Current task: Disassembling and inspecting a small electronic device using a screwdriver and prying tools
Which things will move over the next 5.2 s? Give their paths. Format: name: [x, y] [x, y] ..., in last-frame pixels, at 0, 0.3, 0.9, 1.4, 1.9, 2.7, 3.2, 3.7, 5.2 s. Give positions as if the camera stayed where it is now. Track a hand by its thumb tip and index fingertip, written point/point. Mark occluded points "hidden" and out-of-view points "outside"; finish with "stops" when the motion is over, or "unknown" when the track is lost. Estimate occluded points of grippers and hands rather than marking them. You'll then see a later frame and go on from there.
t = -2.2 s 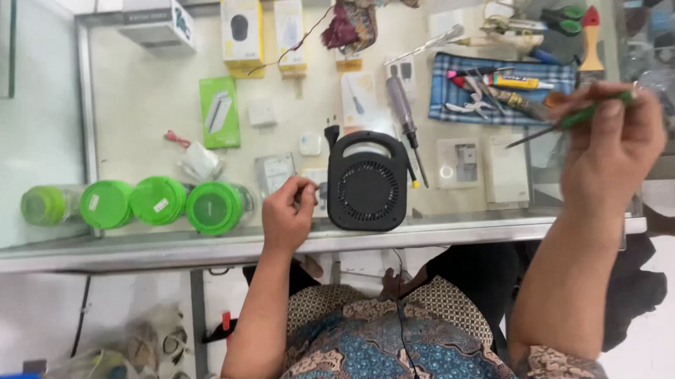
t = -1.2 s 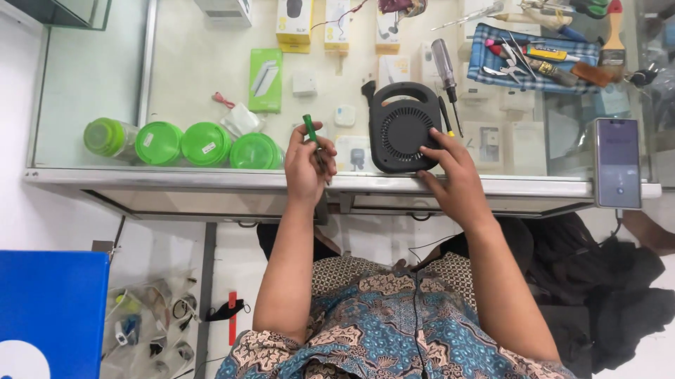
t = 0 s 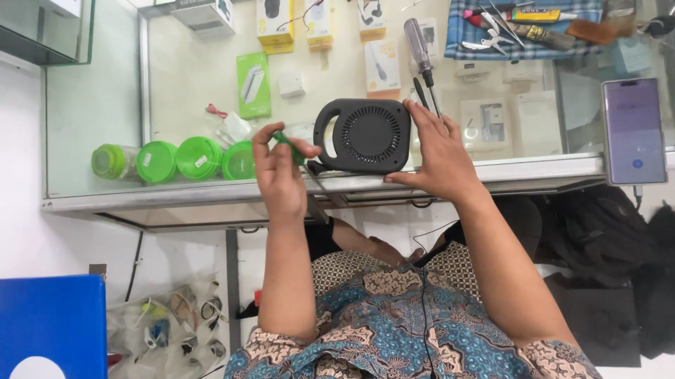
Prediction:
green-handled screwdriver: [296, 156] [390, 132] [390, 135] [390, 137] [394, 139] hidden hidden hidden hidden
left hand: [282, 144]/[277, 125] [386, 129]/[396, 109] [403, 146]/[435, 134] [390, 142]/[403, 127] [397, 144]/[402, 129] [394, 137]/[402, 137] [386, 138]/[372, 155] [399, 142]/[384, 154] [380, 136]/[368, 155]
right hand: [387, 183]/[410, 103] [388, 182]/[413, 101] [388, 181]/[400, 110] [375, 169]/[376, 110] [379, 164]/[377, 108] [392, 151]/[398, 164] [390, 156]/[400, 166] stops

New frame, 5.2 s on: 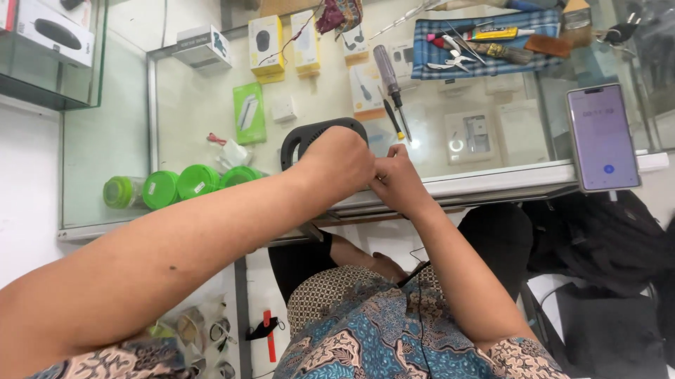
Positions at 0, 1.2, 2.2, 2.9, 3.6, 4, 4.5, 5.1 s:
left hand: [347, 157]/[337, 176] [360, 160]/[353, 166] [350, 162]/[345, 167] [396, 149]/[370, 145] [348, 160]/[344, 174] [345, 162]/[352, 164] [347, 152]/[350, 158] [346, 162]/[346, 171]
right hand: [368, 176]/[377, 185] [365, 179]/[375, 185] [365, 173]/[374, 187] [372, 171]/[379, 166] [357, 178]/[360, 156] [382, 158]/[377, 174] [373, 159]/[375, 171] [364, 168]/[368, 176]

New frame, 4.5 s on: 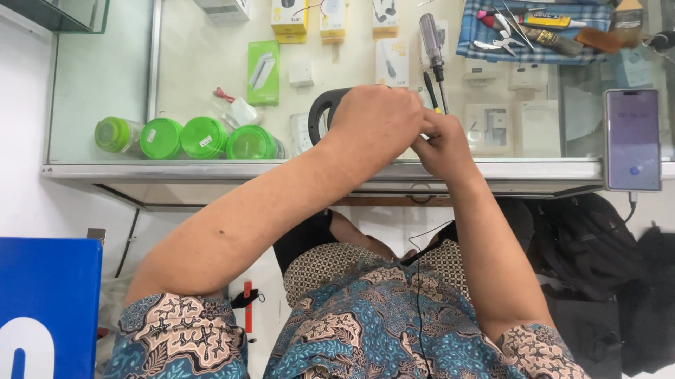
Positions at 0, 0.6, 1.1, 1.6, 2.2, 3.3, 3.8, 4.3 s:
left hand: [395, 111]/[397, 118] [388, 123]/[388, 133] [388, 119]/[390, 131] [390, 114]/[389, 130] [385, 115]/[388, 131] [384, 114]/[384, 127] [398, 128]/[393, 137] [391, 124]/[381, 133]
right hand: [408, 128]/[410, 139] [399, 135]/[402, 144] [398, 132]/[408, 136] [398, 129]/[405, 131] [400, 133]/[407, 142] [395, 132]/[392, 136] [397, 139]/[398, 143] [400, 136]/[401, 144]

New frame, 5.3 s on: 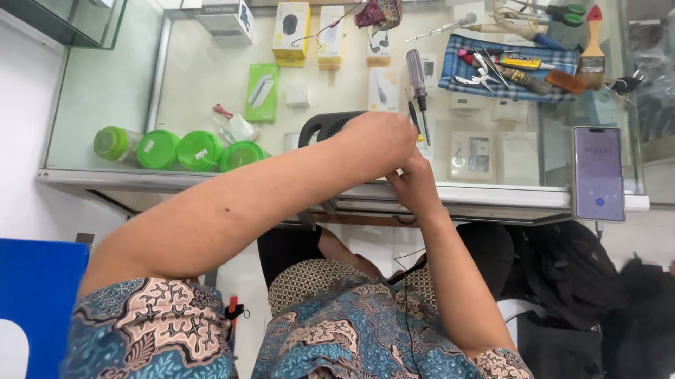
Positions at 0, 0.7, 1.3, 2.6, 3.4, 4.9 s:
green-handled screwdriver: hidden [382, 144] [374, 139] [371, 138] [297, 124] [303, 141]
left hand: [395, 145]/[391, 147] [392, 147]/[393, 135] [371, 135]/[388, 131] [386, 142]/[369, 134] [259, 117]/[279, 135] [269, 130]/[287, 143]
right hand: [384, 164]/[383, 167] [371, 161]/[380, 164] [386, 152]/[387, 161] [389, 158]/[389, 150] [347, 184]/[375, 129] [365, 185]/[389, 142]

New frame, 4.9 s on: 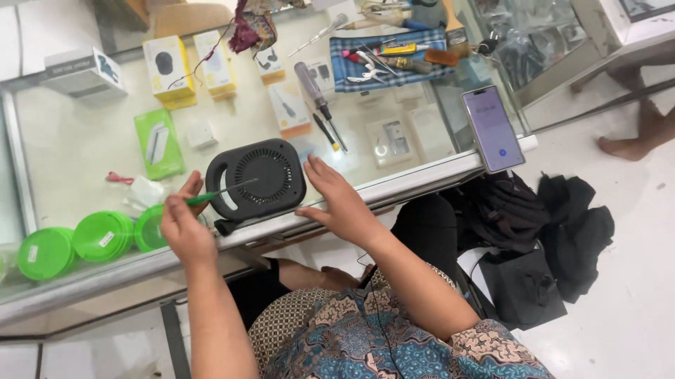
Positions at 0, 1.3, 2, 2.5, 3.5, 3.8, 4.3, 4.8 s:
green-handled screwdriver: [214, 194] [202, 209] [205, 209] [204, 208] [207, 206] [203, 203] [186, 217] [337, 217]
flat metal prying tool: hidden hidden hidden hidden outside [409, 88] [360, 181] [352, 197]
small round magnet: hidden hidden hidden hidden hidden hidden [356, 175] [366, 191]
brown wooden comb: [442, 58] hidden [405, 78] stops
left hand: [169, 197]/[197, 202] [161, 204]/[184, 209] [160, 205]/[183, 211] [157, 208]/[184, 210] [160, 206]/[186, 210] [157, 205]/[181, 209] [135, 217]/[158, 211] [338, 215]/[337, 215]
right hand: [297, 214]/[305, 163] [396, 86]/[391, 70] [399, 84]/[404, 67] [416, 26]/[415, 14] outside [406, 93]/[403, 81] [362, 187]/[355, 162] [364, 195]/[360, 181]

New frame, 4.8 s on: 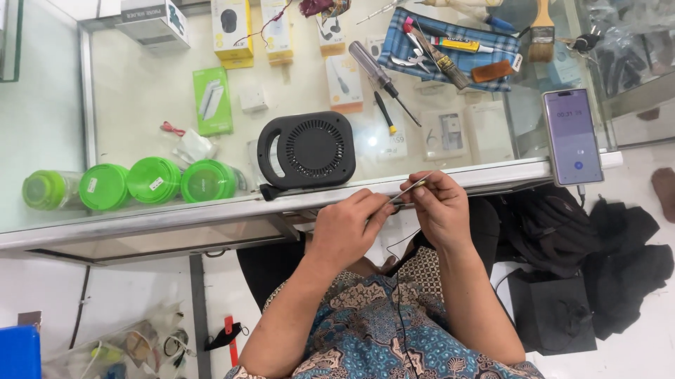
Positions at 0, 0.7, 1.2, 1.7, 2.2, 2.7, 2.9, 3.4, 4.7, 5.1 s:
black portable fan: [307, 151] [307, 151] [307, 151] [307, 151] [307, 151] [307, 151] [307, 151] [307, 151] [333, 132] [338, 109]
green-handled screwdriver: [388, 208] [395, 179] [398, 165] [332, 195] [241, 236] [247, 230] [251, 229] hidden [277, 170] [297, 169]
flat metal prying tool: [407, 191] [419, 184] [444, 162] [465, 143] stops
small round magnet: [419, 186] [498, 152] [497, 174] [417, 176] [342, 171] [349, 164] [387, 156] [379, 162] hidden hidden
left hand: [390, 207]/[388, 206] [406, 204]/[395, 221] [443, 164]/[457, 164] [380, 212]/[367, 211] [284, 182]/[280, 177] [313, 183]/[309, 174] [315, 184]/[310, 174] [289, 168]/[252, 150] [292, 158]/[274, 139] [316, 156]/[297, 139]
right hand: [416, 190]/[414, 175] [501, 154]/[503, 144] [501, 175]/[506, 172] [417, 180]/[425, 157] [347, 165]/[344, 151] [354, 168]/[346, 159] [390, 155]/[392, 144] [358, 149]/[367, 136] [371, 170]/[384, 98] [372, 123]/[372, 105]

